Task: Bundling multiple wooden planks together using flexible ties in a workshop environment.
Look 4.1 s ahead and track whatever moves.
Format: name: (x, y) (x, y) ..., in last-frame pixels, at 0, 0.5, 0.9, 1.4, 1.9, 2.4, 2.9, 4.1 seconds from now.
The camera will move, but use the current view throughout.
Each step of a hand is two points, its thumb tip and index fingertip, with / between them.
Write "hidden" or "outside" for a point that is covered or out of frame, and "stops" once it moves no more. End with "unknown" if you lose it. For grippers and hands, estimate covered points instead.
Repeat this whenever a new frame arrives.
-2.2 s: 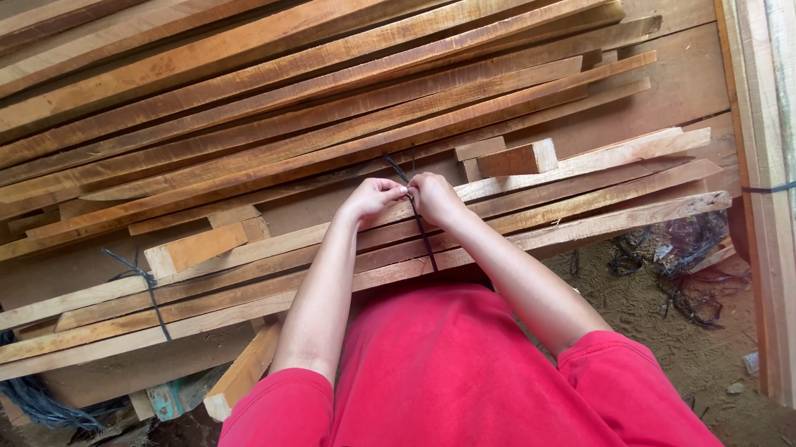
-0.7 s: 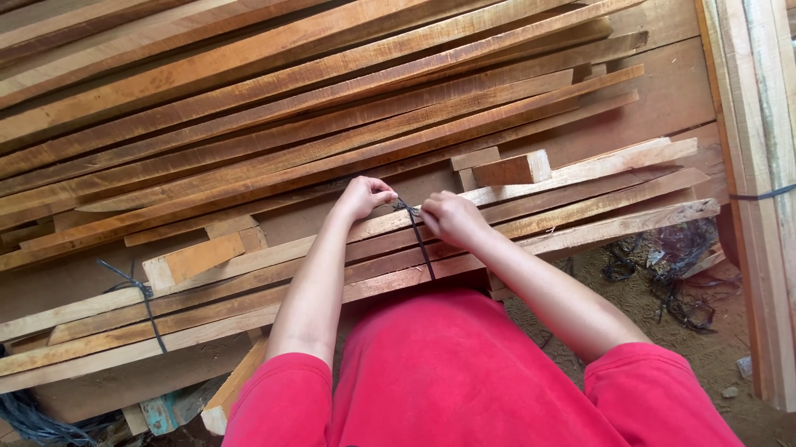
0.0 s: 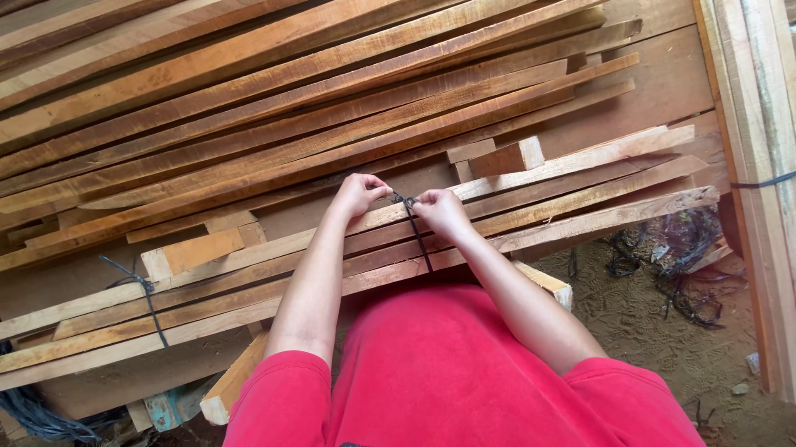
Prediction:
bundle of wooden planks: (363, 252) (363, 252) (363, 252) (348, 255) (349, 269) (355, 285) (342, 262) (338, 268)
black tie string: (415, 230) (416, 230) (416, 231) (418, 241) (421, 258) (426, 291) (419, 249) (423, 253)
left hand: (389, 194)/(389, 191) (388, 194)/(389, 191) (376, 185)/(374, 183) (345, 222)/(327, 239) (347, 240)/(325, 246) (344, 278)/(327, 267) (277, 295)/(312, 295) (286, 299)/(307, 291)
right hand: (415, 210)/(415, 208) (410, 204)/(410, 207) (419, 186)/(422, 184) (379, 233)/(403, 215) (382, 250)/(403, 216) (397, 275)/(406, 229) (379, 237)/(402, 212) (359, 238)/(388, 224)

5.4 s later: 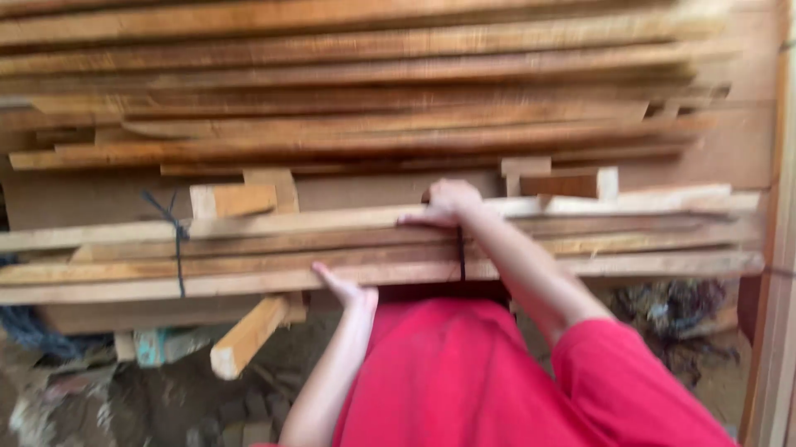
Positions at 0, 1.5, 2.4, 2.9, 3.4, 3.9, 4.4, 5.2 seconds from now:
bundle of wooden planks: (373, 247) (376, 240) (365, 247) (367, 263) (424, 277) (688, 306) (788, 262) (795, 190)
black tie string: (461, 252) (463, 202) (466, 241) (483, 257) (646, 361) outside outside outside
left hand: (308, 268)/(329, 266) (282, 274)/(302, 273) (264, 270)/(291, 277) (266, 340)/(299, 308) (310, 399)/(336, 320) (692, 380)/(653, 289) outside outside
right hand: (402, 219)/(431, 211) (419, 263)/(432, 207) (404, 223)/(416, 214) (409, 235)/(424, 224) (542, 316)/(554, 274) outside outside outside

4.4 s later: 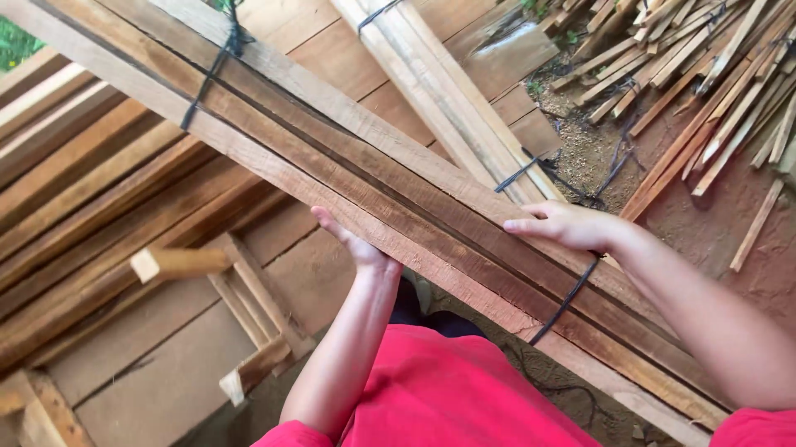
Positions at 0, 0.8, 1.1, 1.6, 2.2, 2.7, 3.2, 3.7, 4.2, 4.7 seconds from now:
bundle of wooden planks: (404, 205) (452, 124) (451, 113) (453, 111) (447, 116) (444, 122) (446, 111) (452, 101) (456, 89) (456, 89)
black tie string: (568, 298) (532, 191) (528, 173) (531, 170) (514, 173) (510, 182) (512, 178) (511, 174) (519, 165) (519, 165)
left hand: (308, 218)/(344, 184) (379, 69)/(401, 83) (385, 59)/(404, 76) (391, 49)/(397, 82) (421, 62)/(410, 79) (422, 82)/(412, 91) (399, 110)/(394, 114) (299, 151)/(292, 146) (166, 200)/(158, 184) (20, 309)/(13, 296)
right hand: (510, 225)/(510, 232) (504, 127)/(503, 144) (500, 106)/(497, 127) (508, 102)/(503, 123) (509, 125)/(514, 144) (508, 131)/(515, 143) (511, 126)/(519, 133) (511, 119)/(521, 118) (365, 127)/(371, 105) (193, 180)/(186, 157)

